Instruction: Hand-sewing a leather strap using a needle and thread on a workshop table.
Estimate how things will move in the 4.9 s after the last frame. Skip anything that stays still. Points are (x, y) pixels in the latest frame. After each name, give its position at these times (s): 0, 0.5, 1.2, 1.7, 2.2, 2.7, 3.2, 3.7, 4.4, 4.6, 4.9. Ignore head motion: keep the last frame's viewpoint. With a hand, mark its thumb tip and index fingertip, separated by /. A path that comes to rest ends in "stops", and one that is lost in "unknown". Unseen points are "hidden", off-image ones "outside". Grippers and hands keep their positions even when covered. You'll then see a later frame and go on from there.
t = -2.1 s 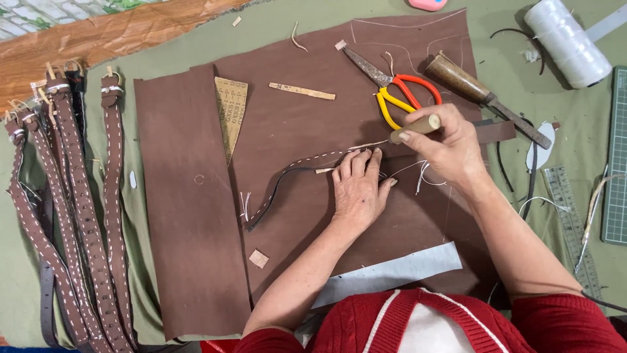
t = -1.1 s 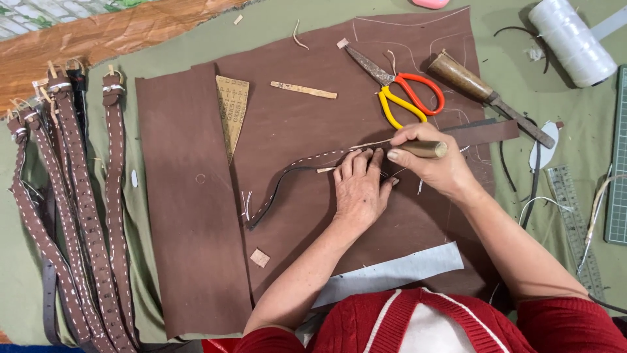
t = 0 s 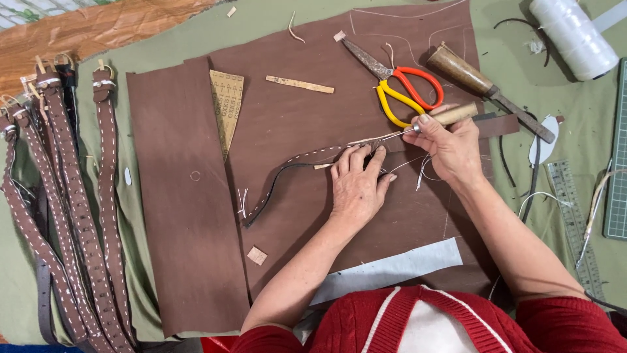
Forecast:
wooden-handled awl: (434, 121) (433, 121) (384, 130) (383, 127) (388, 127) (388, 131) (385, 129) (381, 132) (407, 132) (424, 130) (430, 130)
chisel with thick wooden handle: (488, 90) (488, 90) (488, 90) (487, 95) (527, 86) outside outside (486, 94) (486, 87) stops
left hand: (392, 179)/(382, 149) (392, 179)/(383, 150) (401, 140)/(386, 102) (403, 135)/(392, 115) (399, 135)/(394, 118) (402, 137)/(397, 122) (398, 137)/(394, 121) (398, 140)/(388, 120) (398, 151)/(390, 130) (396, 176)/(384, 150) (396, 183)/(385, 151)
right hand: (421, 115)/(431, 113) (416, 115)/(428, 111) (379, 139)/(381, 129) (448, 97)/(465, 64) (496, 102)/(526, 44) (585, 110)/(579, 79) (506, 125)/(534, 84) (457, 94)/(454, 63) (395, 141)/(395, 124) (401, 138)/(405, 124) (420, 138)/(419, 122)

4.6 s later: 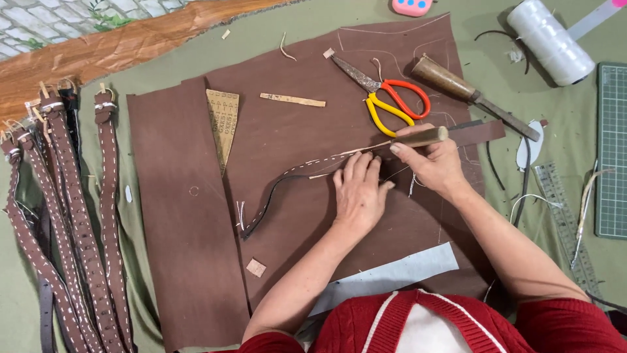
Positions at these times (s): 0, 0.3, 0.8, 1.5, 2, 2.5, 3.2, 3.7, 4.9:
wooden-handled awl: (415, 139) (422, 139) (424, 145) (409, 180) (427, 141) (427, 166) (435, 141) (428, 136) (381, 131)
left hand: (391, 184)/(379, 159) (391, 191)/(379, 160) (392, 192)/(379, 160) (388, 193)/(379, 160) (392, 191)/(379, 159) (389, 191)/(379, 159) (392, 191)/(379, 160) (392, 191)/(379, 160) (398, 138)/(390, 122)
right hand: (394, 147)/(396, 133) (412, 147)/(410, 131) (399, 141)/(408, 137) (387, 183)/(390, 168) (404, 137)/(414, 135) (399, 165)/(402, 158) (422, 131)/(421, 132) (403, 136)/(407, 132) (448, 102)/(463, 73)

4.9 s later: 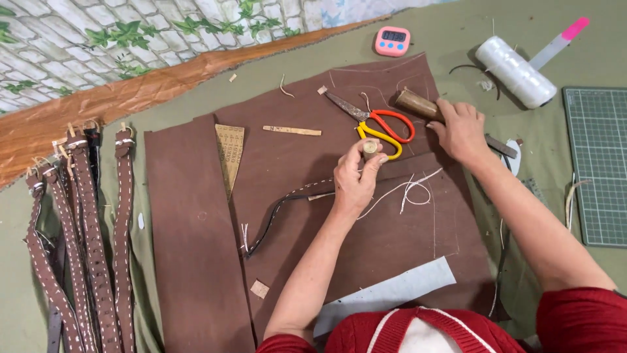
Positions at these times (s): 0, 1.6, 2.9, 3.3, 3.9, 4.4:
wooden-handled awl: (369, 151) (370, 164) (398, 159) (407, 149) (414, 172) (428, 157)
chisel with thick wooden handle: (457, 123) (430, 160) (467, 112) stops
left hand: (385, 156)/(377, 143) (389, 166)/(380, 157) (381, 186)/(370, 172) (388, 207)/(372, 177) stops
right hand: (432, 126)/(441, 100) (410, 171)/(396, 137) (381, 165)/(383, 161) (385, 154)/(388, 157) (395, 183)/(392, 170) (408, 161)/(410, 151)

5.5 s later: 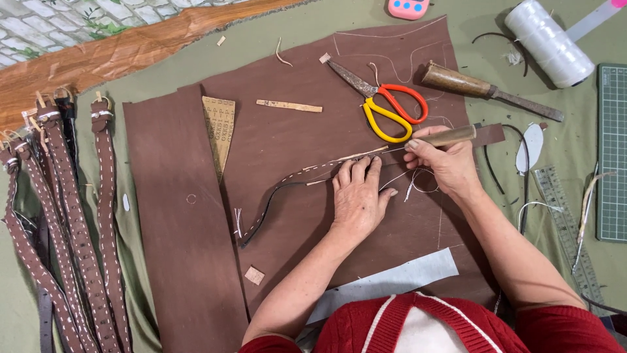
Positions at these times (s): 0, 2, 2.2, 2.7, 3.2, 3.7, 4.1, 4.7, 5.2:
wooden-handled awl: (433, 140) (373, 154) (382, 143) (384, 141) (389, 143) (423, 139) (427, 138) (416, 181) (462, 135)
chisel with thick wooden handle: (489, 91) (441, 156) outside (475, 103) (482, 101) stops
left hand: (393, 195)/(378, 160) (388, 151)/(385, 146) (396, 149)/(392, 136) (403, 147)/(391, 135) (406, 153)/(393, 137) (397, 196)/(384, 164) stops
right hand: (409, 142)/(414, 136) (421, 170)/(406, 128) (571, 108)/(604, 60) (450, 111)/(454, 71) (391, 157)/(392, 139) (402, 142)/(402, 145) (404, 142)/(407, 138) (397, 180)/(390, 168) (445, 130)/(445, 128)

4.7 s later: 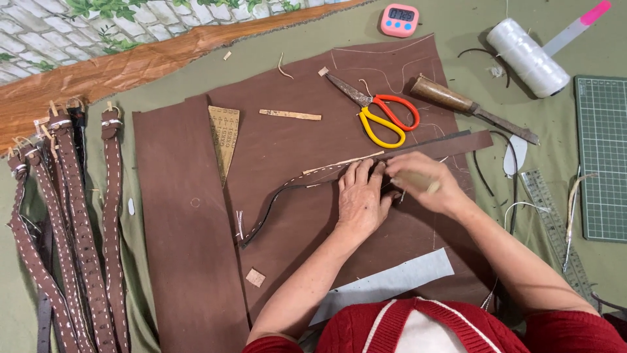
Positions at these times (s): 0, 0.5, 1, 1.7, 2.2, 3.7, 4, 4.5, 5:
wooden-handled awl: (411, 179) (453, 137) (434, 137) (431, 136) (431, 136) (399, 155) (395, 152) (387, 153) hidden
chisel with thick wooden handle: (470, 107) (470, 107) (470, 107) (470, 107) (470, 107) (469, 108) (517, 124) (449, 156) (437, 166)
left hand: (393, 198)/(382, 167) (396, 195)/(385, 166) (396, 195)/(388, 167) (396, 195)/(388, 167) (396, 195)/(388, 167) (410, 162)/(406, 145) (399, 157)/(401, 150) (395, 155)/(393, 147) (402, 160)/(400, 151)
right hand: (394, 180)/(387, 168) (437, 134)/(437, 132) (419, 134)/(417, 135) (413, 134)/(412, 135) (410, 136)/(412, 135) (448, 114)/(453, 82) (482, 152)/(490, 111) (432, 155)/(415, 115) (420, 178)/(407, 140)

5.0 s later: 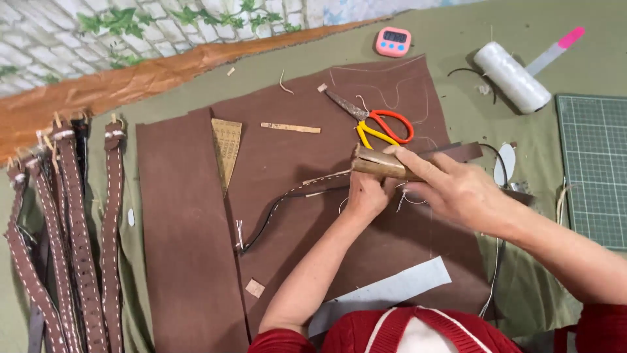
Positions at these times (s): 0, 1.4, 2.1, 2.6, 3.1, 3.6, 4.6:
wooden-handled awl: hidden (391, 163) (413, 145) (418, 142) (423, 143) (420, 169) (404, 201)
chisel with thick wooden handle: (431, 175) (461, 140) stops
left hand: (397, 171)/(396, 162) (395, 168)/(395, 156) (394, 195)/(373, 164) (392, 192)/(376, 162) (383, 184)/(376, 163) (367, 176)/(366, 161) (365, 173)/(363, 165)
right hand: (415, 186)/(403, 150) (431, 148)/(433, 123) (389, 152)/(393, 150) (393, 152)/(399, 147) (417, 140)/(418, 139) (419, 181)/(412, 170) (394, 198)/(381, 176)

